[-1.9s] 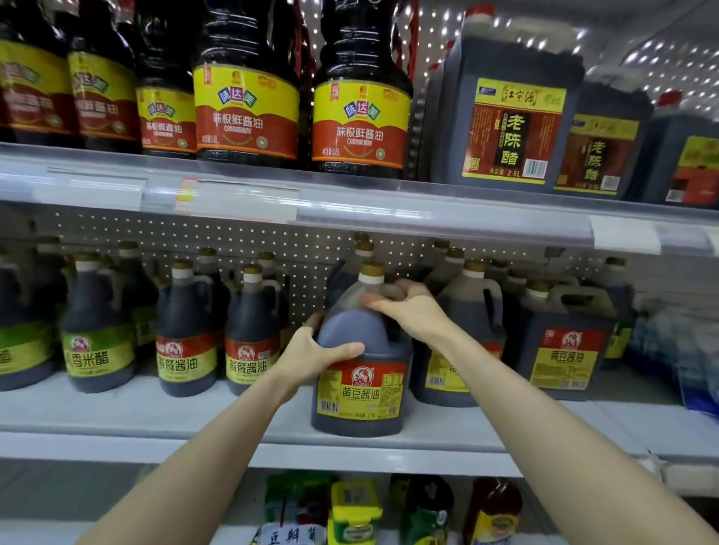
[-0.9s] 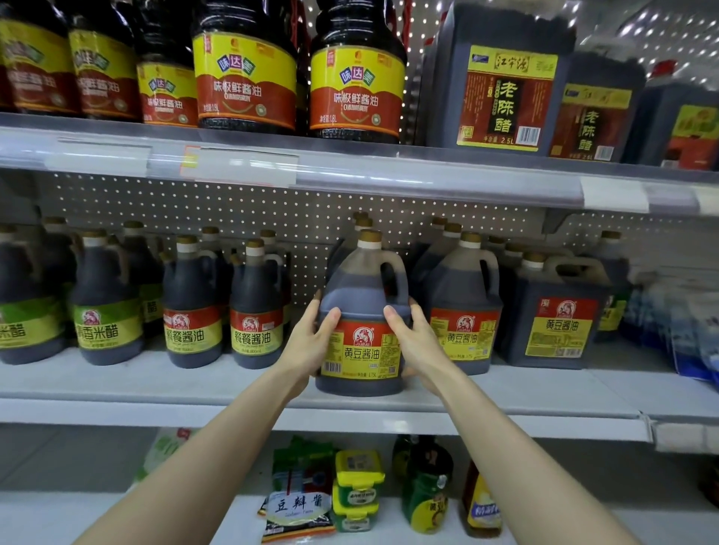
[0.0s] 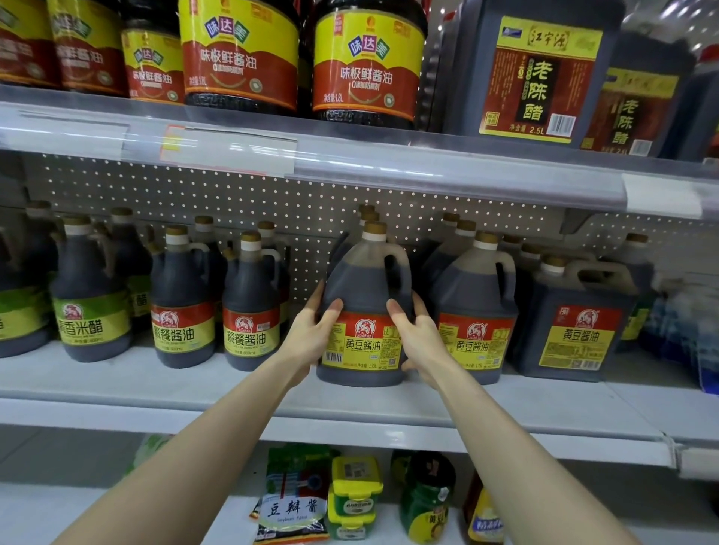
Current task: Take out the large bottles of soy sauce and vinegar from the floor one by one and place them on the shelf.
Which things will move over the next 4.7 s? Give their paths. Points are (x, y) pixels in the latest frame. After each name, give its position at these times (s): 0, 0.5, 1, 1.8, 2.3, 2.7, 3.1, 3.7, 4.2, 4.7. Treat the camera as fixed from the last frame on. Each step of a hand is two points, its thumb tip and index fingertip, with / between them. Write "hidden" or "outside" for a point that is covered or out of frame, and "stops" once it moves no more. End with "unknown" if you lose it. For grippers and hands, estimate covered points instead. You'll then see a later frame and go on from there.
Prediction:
rounded soy sauce jug with gold cap: (365, 311) (364, 310) (364, 309) (364, 308) (363, 307) (363, 309) (441, 327) stops
left hand: (340, 298)/(322, 278) (339, 297)/(323, 277) (340, 296)/(323, 275) (341, 294)/(324, 275) (340, 294)/(324, 275) (343, 299)/(324, 279) (353, 316)/(336, 301) outside outside outside
right hand: (390, 298)/(411, 288) (390, 297)/(412, 286) (390, 295)/(411, 286) (389, 292)/(409, 284) (388, 291)/(410, 284) (390, 297)/(409, 287) (392, 308)/(404, 301) outside outside outside

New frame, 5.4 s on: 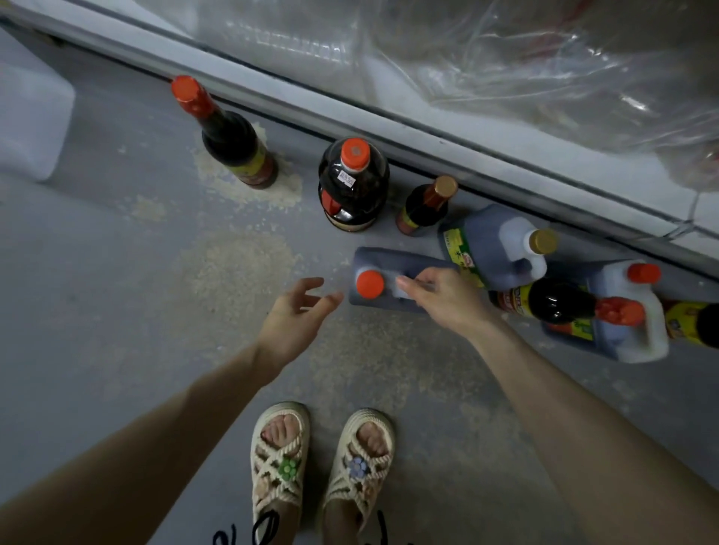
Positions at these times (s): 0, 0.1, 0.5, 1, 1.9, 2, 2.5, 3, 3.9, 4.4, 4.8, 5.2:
square aged vinegar jug with dark red label: (399, 282) (397, 295) (464, 393) hidden hidden hidden hidden hidden hidden hidden hidden hidden
left hand: (338, 287)/(326, 275) (336, 289)/(324, 275) (377, 337)/(351, 290) unknown
right hand: (396, 274)/(418, 299) (400, 278)/(420, 307) (450, 303)/(483, 359) unknown

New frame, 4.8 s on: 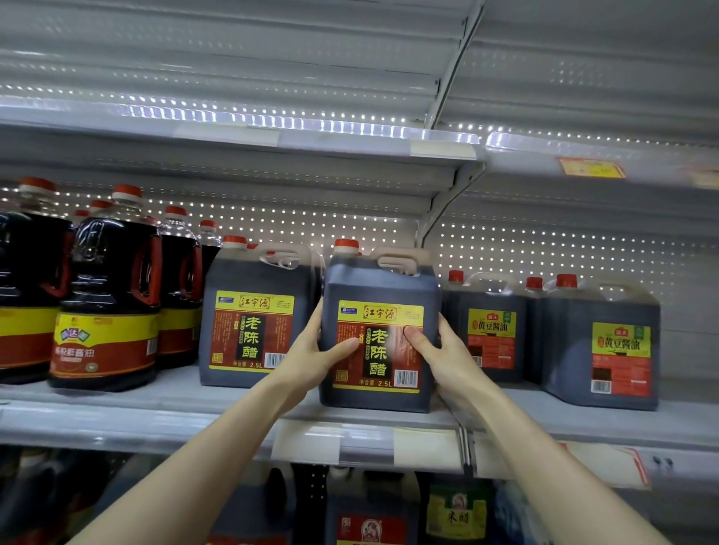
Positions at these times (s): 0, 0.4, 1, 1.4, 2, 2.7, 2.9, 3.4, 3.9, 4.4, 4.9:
left hand: (356, 336)/(332, 293) (355, 336)/(330, 294) (356, 334)/(336, 297) (356, 336)/(337, 300) (358, 333)/(338, 304) (358, 332)/(338, 302) (358, 332)/(338, 302) (358, 333)/(337, 303) (358, 332)/(339, 303) (355, 332)/(333, 305) (384, 350)/(353, 321)
right hand: (405, 326)/(416, 305) (403, 325)/(415, 303) (401, 323)/(413, 303) (402, 324)/(412, 306) (402, 323)/(412, 312) (403, 323)/(412, 310) (403, 323)/(412, 311) (405, 325)/(414, 312) (403, 324)/(414, 312) (400, 323)/(415, 311) (439, 354)/(447, 337)

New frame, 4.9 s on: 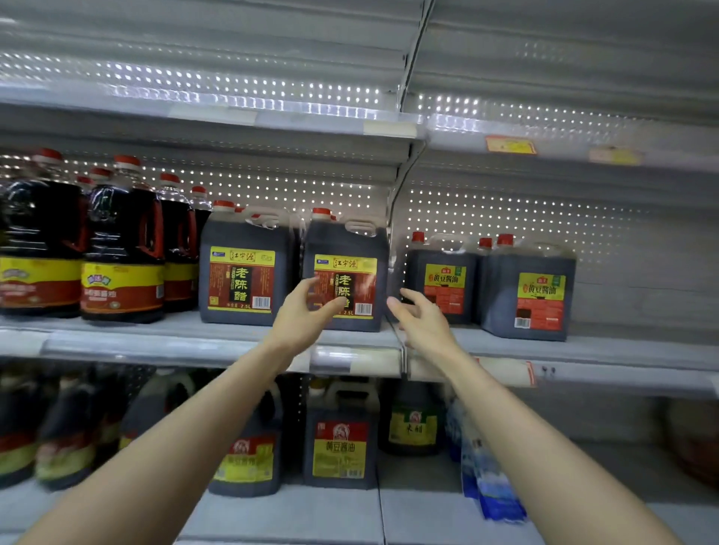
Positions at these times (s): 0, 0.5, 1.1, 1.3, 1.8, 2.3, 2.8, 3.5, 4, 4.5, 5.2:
square soy sauce jug with red cap and yellow-orange label: hidden hidden outside outside outside outside outside outside outside (702, 526) (525, 286)
left hand: (344, 293)/(322, 273) (406, 524)/(366, 474) outside outside outside outside outside outside outside outside/(556, 386) (521, 288)/(476, 238)
right hand: (388, 297)/(399, 286) (464, 493)/(455, 477) outside outside outside outside outside outside outside (685, 381)/(704, 358) (528, 218)/(532, 214)

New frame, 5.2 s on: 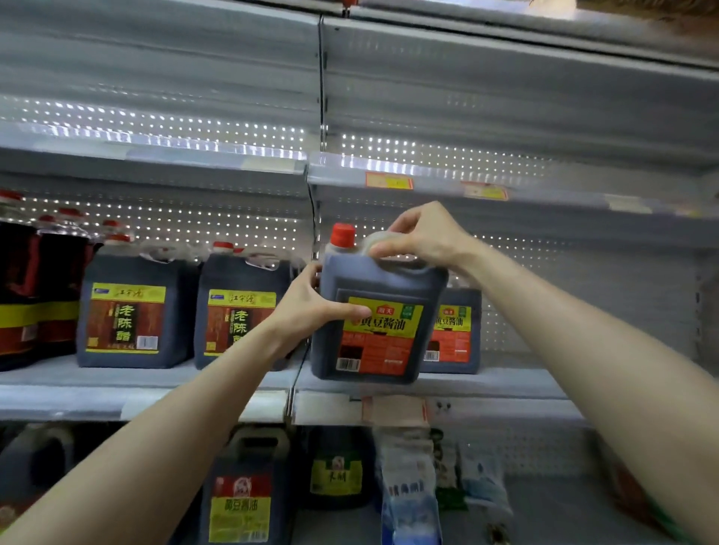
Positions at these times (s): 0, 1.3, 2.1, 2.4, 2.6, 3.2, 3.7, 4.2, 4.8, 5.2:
square soy sauce jug with red cap and yellow-orange label: (376, 311) (364, 321) (366, 322) (364, 321) stops
left hand: (365, 313)/(341, 266) (355, 306)/(336, 290) (338, 323)/(323, 290) (336, 323)/(321, 293) stops
right hand: (367, 247)/(382, 243) (369, 265)/(379, 254) (396, 318)/(406, 297) (394, 319)/(404, 298) (395, 318)/(404, 300) (392, 317)/(400, 300) stops

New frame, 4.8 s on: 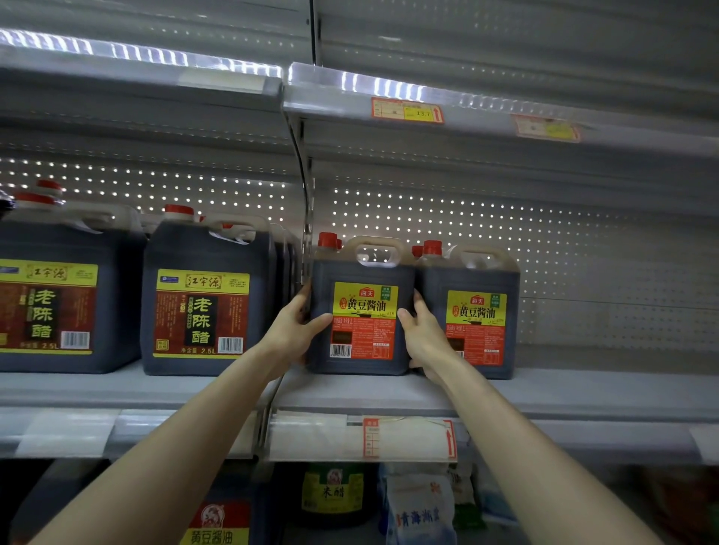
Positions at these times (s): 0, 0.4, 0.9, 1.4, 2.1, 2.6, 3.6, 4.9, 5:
square soy sauce jug with red cap and yellow-orange label: (362, 310) (362, 310) (362, 310) (361, 310) (366, 332) (366, 332) hidden hidden hidden
left hand: (330, 312)/(314, 276) (328, 312)/(313, 277) (328, 315)/(312, 280) (326, 313)/(314, 293) outside/(280, 426) unknown
right hand: (404, 306)/(413, 285) (402, 307)/(412, 286) (403, 305)/(413, 284) (397, 306)/(414, 291) (437, 442)/(441, 399) outside outside outside outside

